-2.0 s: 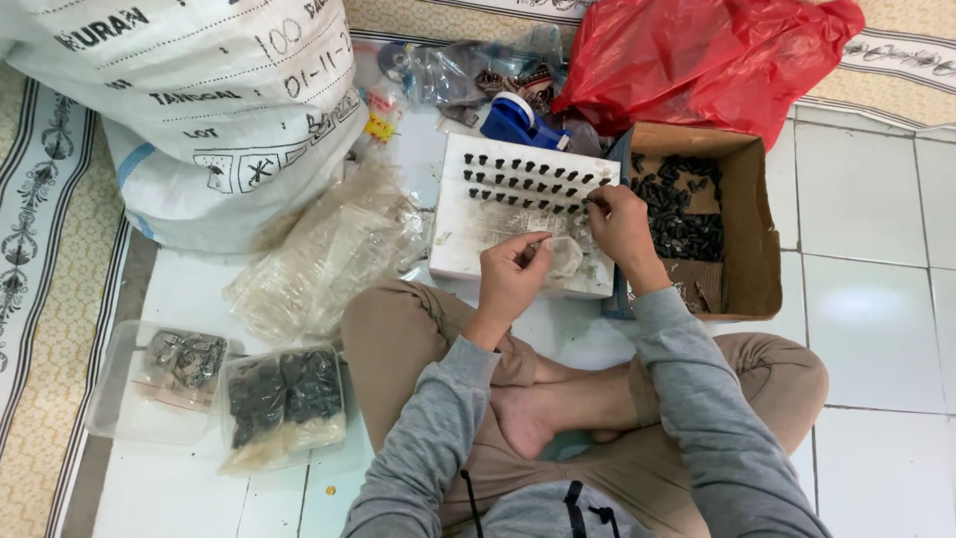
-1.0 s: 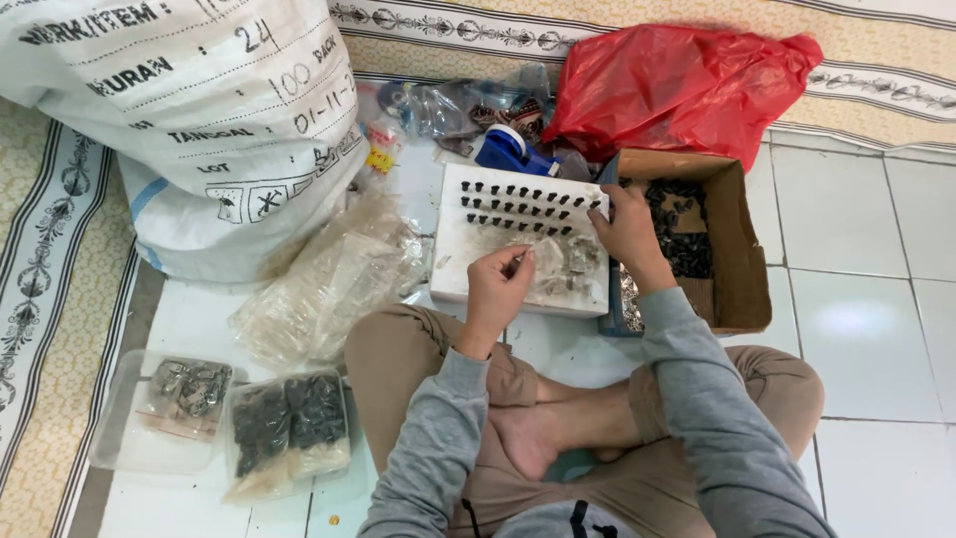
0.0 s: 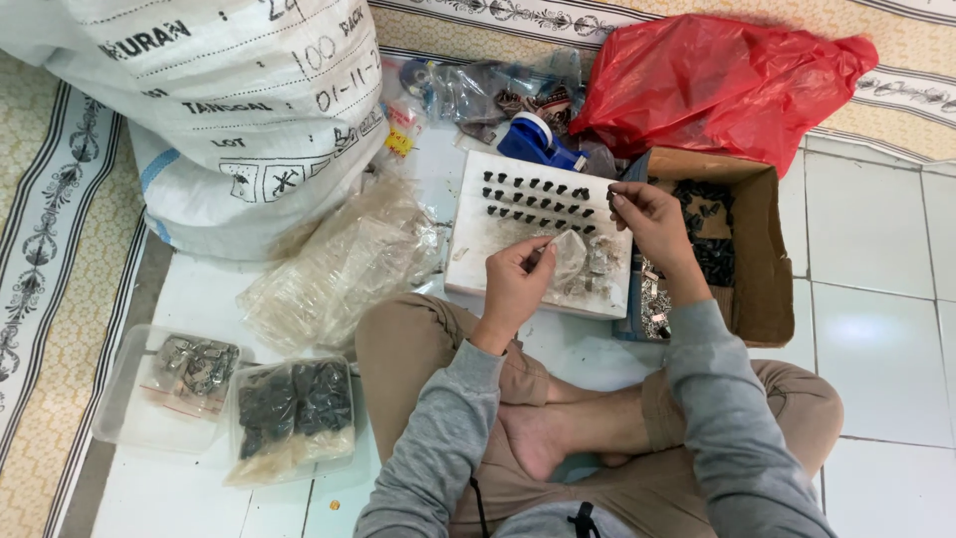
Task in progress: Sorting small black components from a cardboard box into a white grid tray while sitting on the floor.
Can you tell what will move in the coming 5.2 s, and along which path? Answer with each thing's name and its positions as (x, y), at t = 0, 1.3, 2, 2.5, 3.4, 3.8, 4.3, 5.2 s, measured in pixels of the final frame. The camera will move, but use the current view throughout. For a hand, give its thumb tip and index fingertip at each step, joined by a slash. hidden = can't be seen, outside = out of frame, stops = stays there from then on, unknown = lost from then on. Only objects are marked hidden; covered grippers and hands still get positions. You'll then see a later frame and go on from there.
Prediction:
small clear plastic bag: (565, 256) (543, 256) (551, 250) (540, 263) (538, 244) (540, 242) (536, 253) (515, 246)
small black component: (584, 193) (584, 193) (584, 193) (584, 193) (579, 201) (584, 216) (541, 242) hidden
left hand: (551, 248)/(556, 243) (519, 245)/(531, 238) (531, 243)/(537, 233) (530, 247)/(536, 234) (516, 236)/(524, 226) (518, 235)/(525, 226) (518, 245)/(527, 230) (489, 227)/(500, 229)
right hand: (617, 200)/(613, 187) (581, 245)/(610, 207) (591, 233)/(600, 217) (548, 263)/(542, 237) (577, 212)/(571, 195) (577, 227)/(578, 206) (548, 251)/(535, 225) (525, 205)/(526, 191)

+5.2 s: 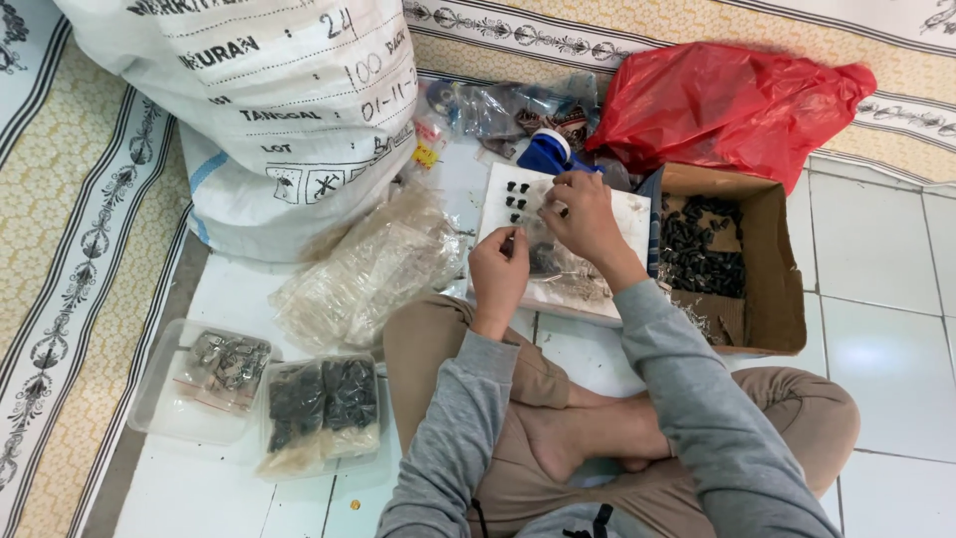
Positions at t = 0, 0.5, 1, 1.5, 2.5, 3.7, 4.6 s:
small clear plastic bag: (541, 250) (547, 257) (537, 246) (547, 242) (525, 236) stops
left hand: (517, 231)/(526, 233) (535, 239)/(539, 237) (523, 233)/(526, 223) (535, 234)/(533, 220) (505, 229)/(515, 227) (510, 226)/(517, 219) (500, 228)/(505, 219)
right hand: (547, 214)/(548, 201) (590, 277)/(594, 259) (567, 236)/(576, 213) (588, 232)/(589, 216) (570, 241)/(595, 192) (533, 238)/(518, 200) (570, 206)/(576, 183)

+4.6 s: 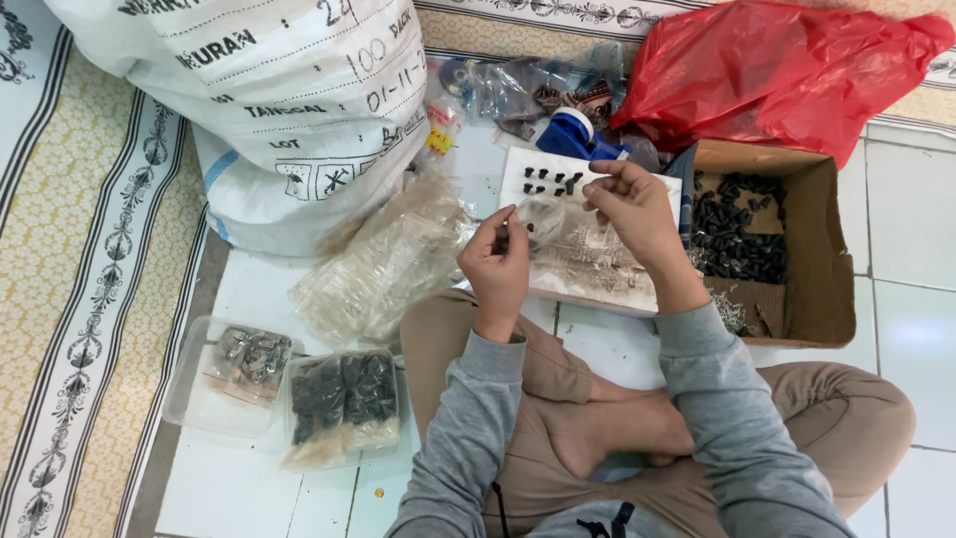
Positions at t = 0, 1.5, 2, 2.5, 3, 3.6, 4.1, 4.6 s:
small clear plastic bag: (538, 229) (542, 221) (536, 224) (521, 229) (520, 221) (525, 223) (520, 226) (517, 219)
small black component: (559, 178) (566, 194) (540, 211) hidden hidden hidden hidden hidden
small black component: (527, 188) (527, 188) (527, 188) hidden hidden (554, 181) (522, 212) hidden
left hand: (510, 220)/(515, 210) (523, 216)/(529, 208) (519, 215)/(524, 208) (492, 218)/(499, 211) (487, 215)/(495, 208) (502, 213)/(508, 206) (503, 210)/(507, 201) (487, 213)/(493, 204)
right hand: (586, 193)/(593, 167) (560, 211)/(560, 185) (547, 204)/(542, 184) (583, 211)/(584, 189) (544, 209)/(537, 200) (550, 188)/(556, 172) (530, 219)/(519, 206) (555, 199)/(568, 156)

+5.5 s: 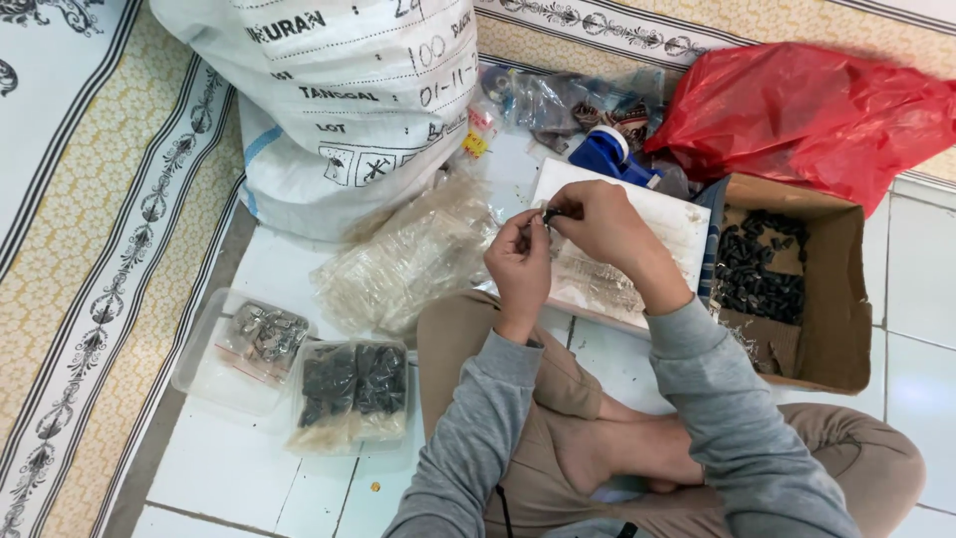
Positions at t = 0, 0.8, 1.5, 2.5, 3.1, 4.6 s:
small clear plastic bag: (551, 236) (560, 237) (621, 323) (635, 250) (627, 255) (649, 247)
left hand: (534, 221)/(541, 213) (552, 226)/(561, 222) (617, 310)/(613, 299) (632, 307)/(617, 290) (637, 215)/(607, 192) (660, 225)/(668, 183)
right hand: (554, 222)/(550, 209) (560, 228)/(554, 201) (635, 296)/(633, 294) (647, 298)/(638, 273) (648, 305)/(646, 272) (647, 299)/(650, 268)

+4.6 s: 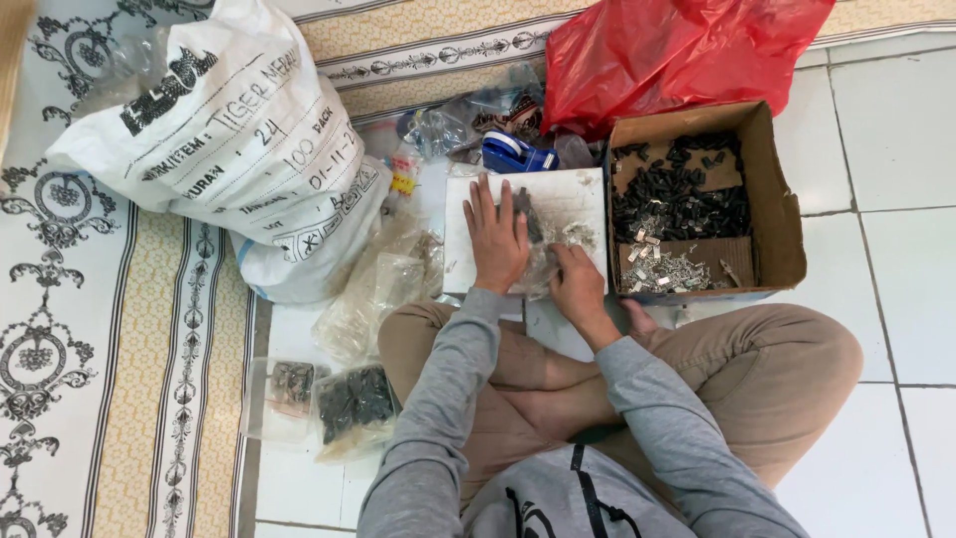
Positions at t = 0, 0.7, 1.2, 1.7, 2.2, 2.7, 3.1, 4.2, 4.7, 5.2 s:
small clear plastic bag: (529, 232) (525, 229) (516, 228) (516, 230) (514, 231) (511, 230) stops
left hand: (519, 214)/(508, 180) (540, 242)/(529, 213) (533, 293)/(536, 273) (529, 304)/(528, 271) (517, 269)/(515, 262) (519, 276)/(517, 272) (507, 246)/(506, 245) (551, 269)/(531, 242) stops
right hand: (556, 272)/(549, 245) (555, 273)/(550, 246) (557, 273)/(547, 254) (558, 295)/(548, 278) (545, 270)/(543, 249) (538, 285)/(535, 264) (543, 244)/(542, 234) (542, 152)/(545, 148) (550, 150)/(554, 149) (567, 151)/(571, 150)

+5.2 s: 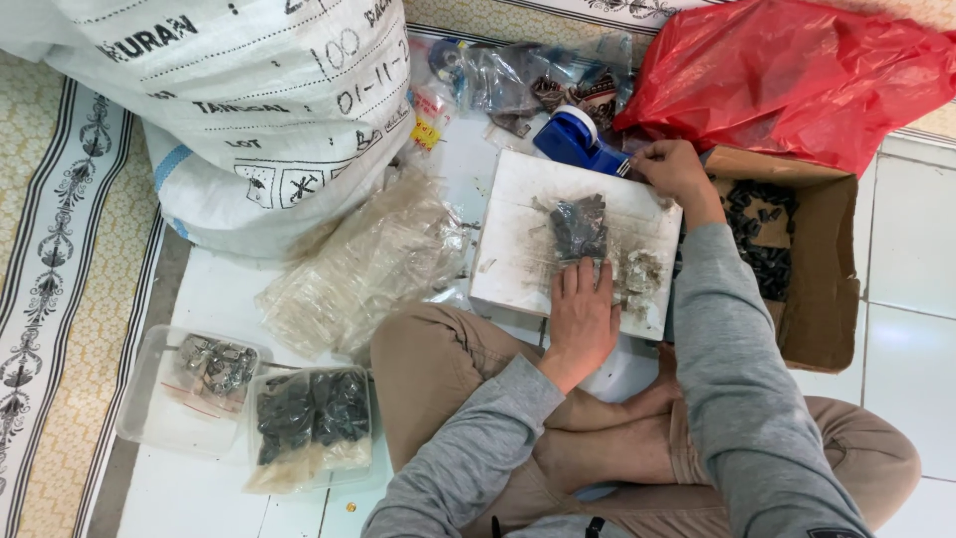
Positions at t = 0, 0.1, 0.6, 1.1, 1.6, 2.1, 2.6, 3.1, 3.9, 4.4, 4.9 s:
small clear plastic bag: (580, 232) (579, 232) (580, 230) (580, 230) (575, 233) (576, 231) (576, 233) (573, 242) (584, 288) (347, 436) (283, 431)
strip of clear tape: (627, 161) (632, 155) (631, 159) (647, 204) (598, 252) (587, 253) hidden hidden hidden hidden hidden
left hand: (618, 307)/(606, 265) (618, 306)/(607, 265) (617, 306)/(606, 264) (614, 315)/(599, 276) (608, 322)/(596, 286) (591, 323)/(590, 292) (584, 299)/(587, 277) (591, 275)/(586, 262) (554, 295)/(548, 303) (344, 476)/(300, 468) (312, 444)/(267, 430)
right hand: (638, 158)/(639, 157) (635, 161)/(644, 149) (636, 172)/(644, 154) (651, 209)/(651, 198) (596, 260)/(604, 234) (593, 254)/(615, 237) (624, 253)/(629, 242) (627, 262)/(635, 247) (602, 295)/(622, 262) (383, 395)/(352, 374) (321, 442)/(289, 410)

